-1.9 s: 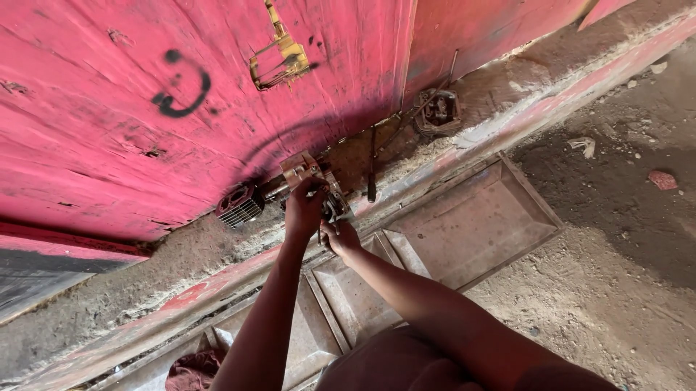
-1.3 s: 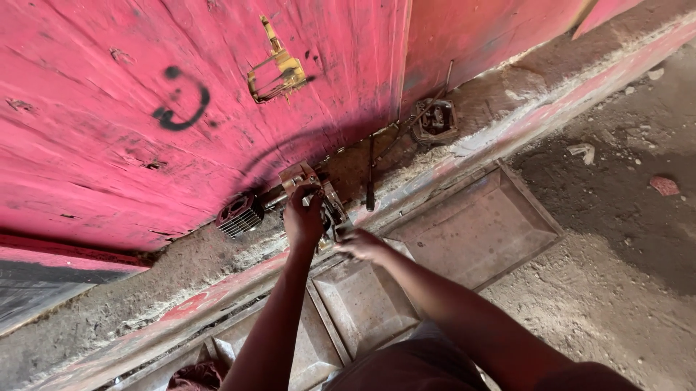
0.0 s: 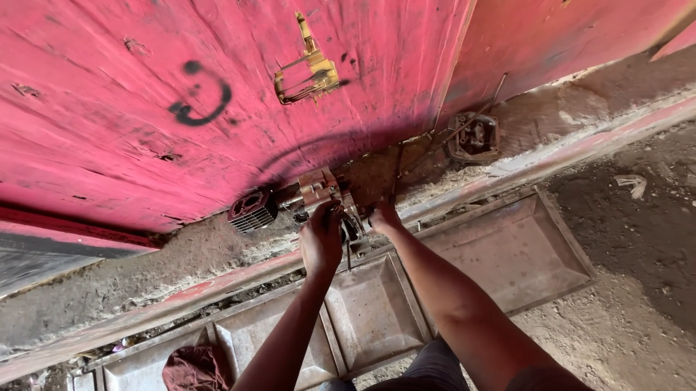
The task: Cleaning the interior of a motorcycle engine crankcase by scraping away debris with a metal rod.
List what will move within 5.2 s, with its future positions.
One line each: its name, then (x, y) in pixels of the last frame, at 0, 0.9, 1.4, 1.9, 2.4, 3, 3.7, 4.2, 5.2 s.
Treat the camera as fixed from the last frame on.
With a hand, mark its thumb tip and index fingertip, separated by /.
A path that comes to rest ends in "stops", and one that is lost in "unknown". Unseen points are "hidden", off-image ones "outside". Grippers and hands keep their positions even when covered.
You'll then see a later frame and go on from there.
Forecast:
long green-handled screwdriver: (395, 187) (396, 239) (326, 339) (326, 376) (325, 330) (312, 360) (303, 348) (312, 311) (309, 291)
left hand: (337, 213)/(341, 204) (335, 212)/(335, 196) (340, 214)/(341, 202) (356, 221)/(361, 208) (352, 235)/(355, 220) (352, 231)/(362, 220) (345, 223)/(358, 209) (348, 247)/(364, 226) (308, 297)/(297, 284)
right hand: (374, 221)/(371, 217) (395, 292)/(395, 262) (331, 364)/(329, 345) outside/(327, 379) (293, 347)/(304, 325) (280, 358)/(295, 333) (278, 365)/(290, 340) (279, 323)/(294, 306) (291, 313)/(294, 308)

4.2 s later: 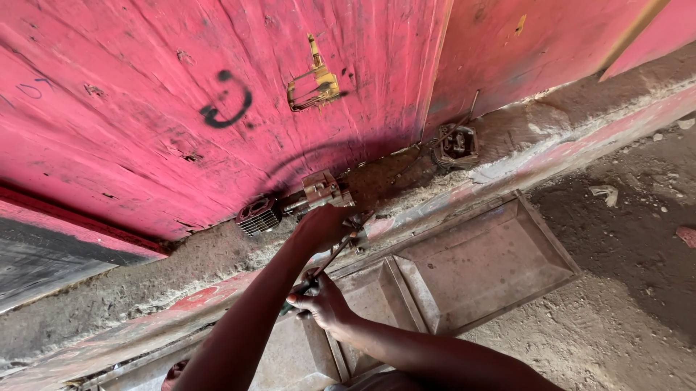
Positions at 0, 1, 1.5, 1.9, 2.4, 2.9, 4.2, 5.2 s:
long green-handled screwdriver: (324, 266) (324, 257) (325, 254) (320, 251) stops
left hand: (350, 229)/(364, 211) (316, 273)/(305, 266) (310, 275)/(300, 275) (304, 272)/(296, 276) stops
right hand: (289, 299)/(302, 286) (299, 292)/(302, 289) (381, 285)/(376, 287) (360, 220)/(358, 214) (375, 225)/(373, 226) (363, 217)/(359, 218) (354, 210)/(353, 214) (356, 214)/(352, 217)

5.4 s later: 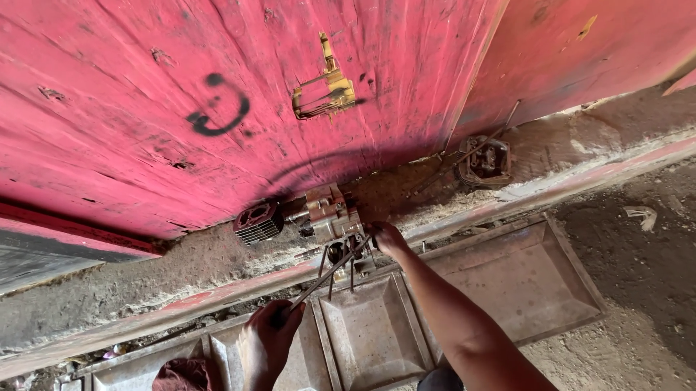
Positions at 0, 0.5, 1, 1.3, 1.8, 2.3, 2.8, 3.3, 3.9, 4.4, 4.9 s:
metal engine crankcase: (334, 219) (336, 220) (334, 219) (337, 219) (337, 220) (337, 220) (337, 223) (337, 222) (340, 222) (322, 216) (340, 206)
long green-handled screwdriver: (321, 280) (321, 281) (322, 281) (318, 280) (319, 281) (312, 276) (310, 285) (310, 287) (316, 283) (309, 281) (311, 261)
left hand: (301, 307)/(294, 310) (302, 309)/(296, 315) (303, 309)/(297, 315) (300, 308)/(292, 312) (301, 307)/(295, 311) (298, 301)/(290, 306) (295, 312)/(292, 316) (294, 315)/(291, 318) (297, 312)/(292, 315) (290, 312)/(285, 314) (293, 290)/(289, 293)
right hand: (367, 224)/(364, 229) (370, 227)/(364, 230) (372, 229)/(363, 230) (368, 230)/(363, 229) (369, 227)/(363, 228) (381, 224)/(384, 222) (317, 219)/(356, 176) (320, 206)/(347, 211) (333, 204)/(339, 207) (316, 198)/(335, 206) (348, 189)/(339, 185)

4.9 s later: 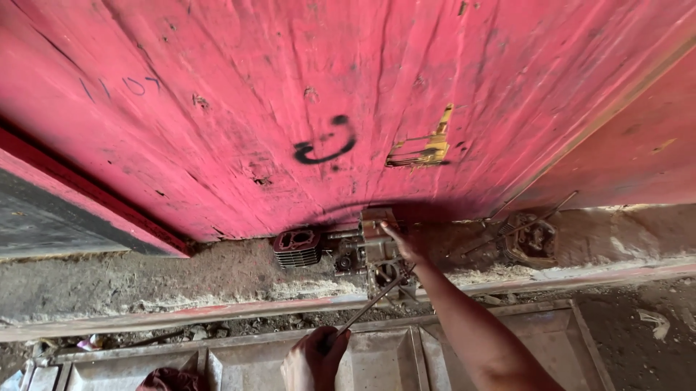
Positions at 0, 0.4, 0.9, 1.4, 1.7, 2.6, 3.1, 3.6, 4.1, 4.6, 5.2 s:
right hand: (393, 235)/(387, 230) (414, 233)/(419, 225) (419, 265)/(409, 262) (420, 269)/(415, 274) (421, 267)/(409, 262) (417, 267)/(407, 259) (413, 262)/(404, 262) (418, 269)/(408, 265) (421, 274)/(411, 270) (417, 272)/(414, 276) (417, 267)/(409, 266)

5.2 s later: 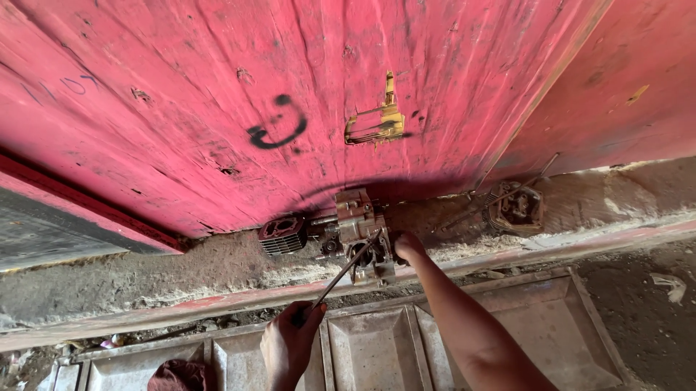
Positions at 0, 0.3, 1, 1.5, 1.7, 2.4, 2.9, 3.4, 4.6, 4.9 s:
right hand: (401, 244)/(393, 244) (392, 236)/(384, 237) (403, 247)/(396, 242) (399, 243)/(390, 245) (402, 250)/(395, 242) (393, 243)/(384, 238) (400, 246)/(385, 234) (402, 247)/(390, 234) (404, 234)/(403, 236) (462, 312)/(455, 315)

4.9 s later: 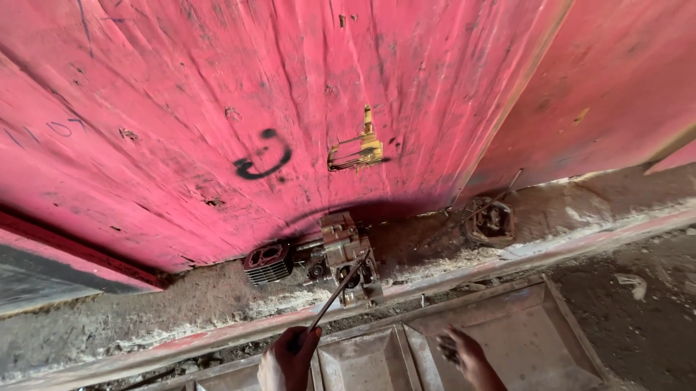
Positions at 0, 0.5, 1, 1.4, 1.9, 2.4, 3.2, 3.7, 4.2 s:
long green-handled screwdriver: (332, 299) (329, 297) (329, 303) (333, 312) (327, 316) (328, 319) (330, 313) stops
left hand: (320, 331)/(313, 336) (314, 333)/(309, 335) (318, 333)/(312, 334) (321, 333)/(317, 335) (312, 343)/(306, 346) (314, 348)/(306, 350) (314, 343)/(306, 346) stops
right hand: (448, 326)/(442, 330) (543, 356)/(507, 354) (550, 360)/(516, 358) (536, 356)/(504, 355) (447, 323)/(441, 321) (389, 273)/(380, 255) (376, 265)/(368, 259) (384, 265)/(372, 257) (387, 270)/(381, 272)

